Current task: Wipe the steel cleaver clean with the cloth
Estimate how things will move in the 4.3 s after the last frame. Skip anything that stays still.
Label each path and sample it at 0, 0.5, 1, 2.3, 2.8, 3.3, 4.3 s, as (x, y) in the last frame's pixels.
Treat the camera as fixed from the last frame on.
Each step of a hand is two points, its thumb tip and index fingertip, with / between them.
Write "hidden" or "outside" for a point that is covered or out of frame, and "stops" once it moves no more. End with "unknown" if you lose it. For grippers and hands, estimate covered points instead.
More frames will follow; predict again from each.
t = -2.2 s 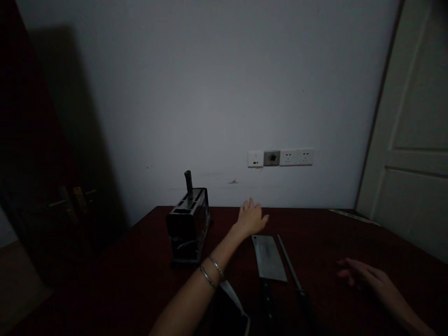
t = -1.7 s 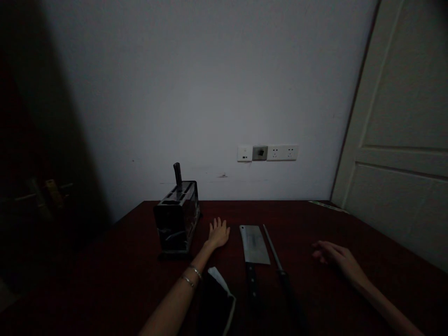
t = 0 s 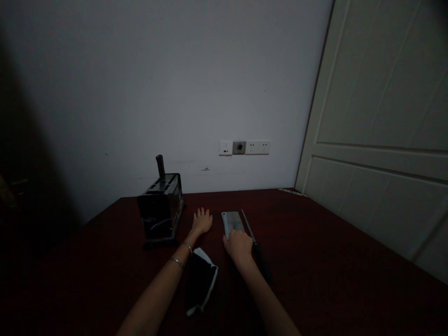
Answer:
steel cleaver with black handle: (234, 229) (234, 229) (235, 228) (238, 212) (238, 208) (234, 205) (238, 208)
right hand: (226, 236)/(232, 239) (229, 236)/(230, 239) (229, 235)/(230, 238) (240, 211)/(241, 224) (241, 208)/(240, 220) (238, 208)/(237, 218) (243, 212)/(242, 222)

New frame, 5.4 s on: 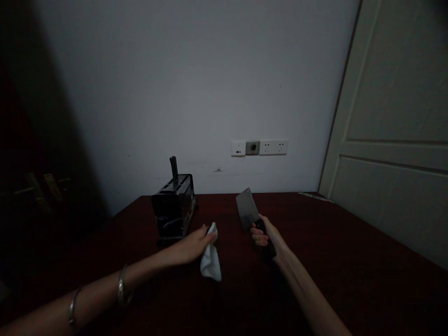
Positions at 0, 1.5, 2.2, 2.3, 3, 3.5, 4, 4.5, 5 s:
steel cleaver with black handle: (250, 215) (250, 212) (256, 209) (256, 208) (249, 213) (253, 212) (252, 213) (248, 213) (257, 210)
black and white cloth: (209, 254) (238, 188) (245, 198) (245, 197) (240, 188) (243, 195) (241, 193) (239, 190) (245, 199)
left hand: (215, 233)/(216, 236) (249, 193)/(248, 183) (258, 214)/(259, 201) (259, 214)/(260, 202) (253, 193)/(248, 182) (260, 208)/(256, 194) (259, 204)/(255, 190) (255, 195)/(250, 184) (262, 214)/(261, 200)

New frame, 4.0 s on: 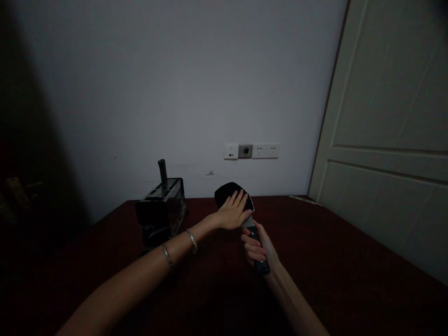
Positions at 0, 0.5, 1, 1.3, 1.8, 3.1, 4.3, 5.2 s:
black and white cloth: (234, 199) (231, 195) (238, 206) (237, 201) (234, 195) (231, 191) hidden (220, 252)
left hand: (252, 211)/(247, 196) (247, 201)/(242, 189) (255, 221)/(253, 206) (252, 213)/(252, 200) (246, 201)/(245, 189) (241, 193)/(245, 188) unknown
right hand: (251, 221)/(251, 234) (250, 223)/(249, 235) (257, 221)/(258, 231) (255, 221)/(255, 231) (251, 223)/(251, 234) (251, 222)/(251, 234) (249, 219)/(247, 234) (245, 223)/(242, 236)

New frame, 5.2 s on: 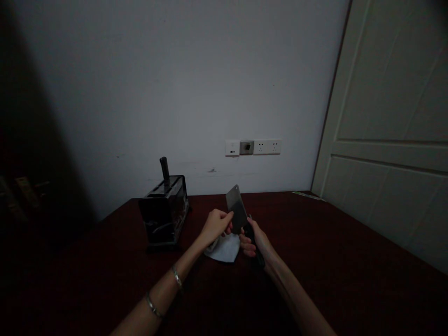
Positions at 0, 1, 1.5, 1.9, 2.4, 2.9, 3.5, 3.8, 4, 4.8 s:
steel cleaver with black handle: (240, 217) (239, 218) (242, 213) (241, 212) (241, 213) (239, 213) (239, 210) (237, 208) (235, 207) (231, 206)
left hand: (233, 212)/(232, 228) (230, 210)/(232, 226) (232, 216)/(233, 231) (232, 220)/(232, 237) (235, 223)/(247, 236) (235, 217)/(246, 234) (233, 213)/(241, 236) (230, 211)/(237, 234) (230, 209)/(238, 228) (225, 206)/(231, 225)
right hand: (247, 218)/(244, 231) (240, 226)/(239, 230) (239, 221)/(238, 227) (237, 222)/(236, 228) (238, 222)/(235, 232) (234, 225)/(232, 231) (251, 216)/(240, 237) (259, 218)/(247, 240) (261, 219)/(250, 237) (240, 247)/(234, 243)

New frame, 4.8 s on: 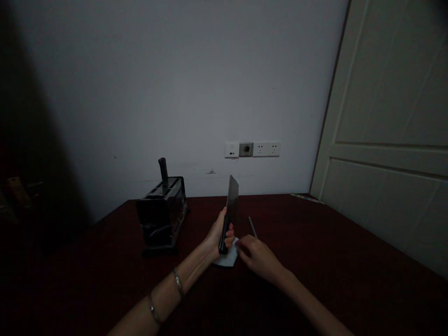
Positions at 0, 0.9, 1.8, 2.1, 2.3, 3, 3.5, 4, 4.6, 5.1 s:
steel cleaver with black handle: (231, 208) (223, 202) (222, 202) (220, 202) (220, 202) (219, 207) (221, 213) stops
black and white cloth: (223, 250) (219, 252) (225, 253) (226, 253) (229, 255) (256, 202) (229, 186) (227, 190) (227, 193) (223, 214)
left hand: (224, 208)/(231, 228) (214, 205)/(216, 219) (213, 205)/(214, 219) (211, 207)/(213, 222) (211, 208)/(212, 222) (211, 213)/(210, 228) (211, 218)/(215, 234) (213, 220)/(213, 240) stops
right hand: (239, 251)/(233, 246) (215, 247)/(209, 246) (230, 243)/(234, 236) (233, 253)/(232, 243) (235, 251)/(233, 245) (260, 197)/(258, 200) (234, 190)/(228, 182) (226, 196)/(221, 187) (227, 204)/(220, 196) (226, 229)/(215, 220)

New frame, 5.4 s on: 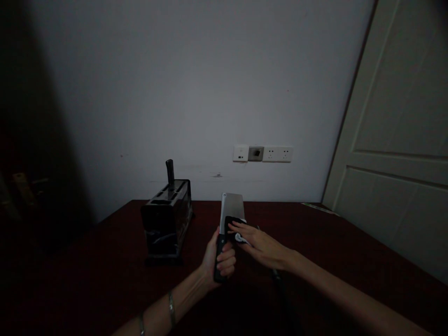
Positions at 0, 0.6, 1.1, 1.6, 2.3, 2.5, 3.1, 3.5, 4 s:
steel cleaver with black handle: (230, 225) (238, 232) (234, 226) (233, 223) (232, 222) (233, 222) (236, 226) (232, 223) (231, 220)
black and white cloth: (236, 231) (240, 200) (229, 227) (233, 217) (234, 221) (234, 228) (246, 197) (244, 215) (242, 223)
left hand: (221, 228)/(222, 251) (228, 235)/(230, 261) (224, 232)/(226, 255) (223, 228)/(224, 252) (222, 226)/(224, 249) (222, 226)/(224, 250) (225, 228)/(225, 252) (222, 226)/(223, 248) (219, 224)/(220, 246)
right hand: (239, 244)/(227, 229) (238, 209)/(231, 198) (229, 240)/(218, 226) (234, 229)/(222, 217) (236, 235)/(223, 221) (239, 246)/(223, 229) (247, 203)/(239, 194) (247, 229)/(235, 216) (249, 240)/(233, 225)

